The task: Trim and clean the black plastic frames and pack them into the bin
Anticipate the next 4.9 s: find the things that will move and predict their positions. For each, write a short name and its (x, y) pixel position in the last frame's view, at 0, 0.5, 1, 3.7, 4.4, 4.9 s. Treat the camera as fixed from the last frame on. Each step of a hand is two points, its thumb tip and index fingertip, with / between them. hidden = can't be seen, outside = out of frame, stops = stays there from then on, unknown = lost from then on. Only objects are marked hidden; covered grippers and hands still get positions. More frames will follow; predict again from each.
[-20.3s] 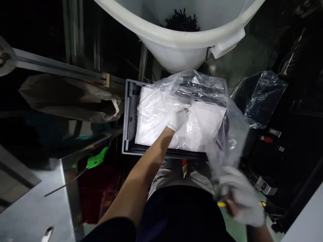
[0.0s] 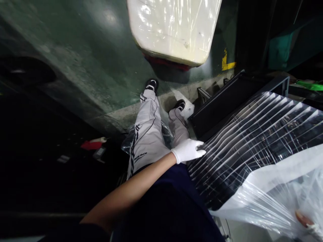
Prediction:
clear plastic bag of black frames layered with white sheets: (265, 161) (268, 161) (268, 159) (292, 178) (257, 137) (248, 128)
dark gray rectangular plastic bin: (237, 114) (237, 114) (237, 114) (237, 114) (237, 114) (226, 121)
left hand: (204, 151)/(204, 147) (205, 155)/(205, 141) (209, 161)/(207, 139) (230, 168)/(227, 143) (211, 152)/(212, 133) (190, 146)/(191, 133)

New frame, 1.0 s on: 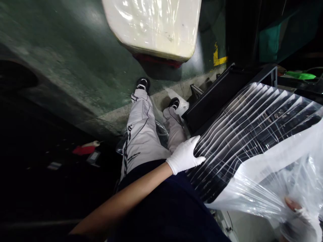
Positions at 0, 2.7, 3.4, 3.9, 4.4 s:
clear plastic bag of black frames layered with white sheets: (260, 151) (283, 167) (249, 130) (240, 122) (233, 116)
dark gray rectangular plastic bin: (230, 108) (230, 108) (230, 108) (219, 116) (225, 109)
left hand: (203, 157)/(200, 136) (223, 163)/(220, 139) (205, 148)/(205, 130) (183, 143)/(184, 131) (198, 132)/(196, 121)

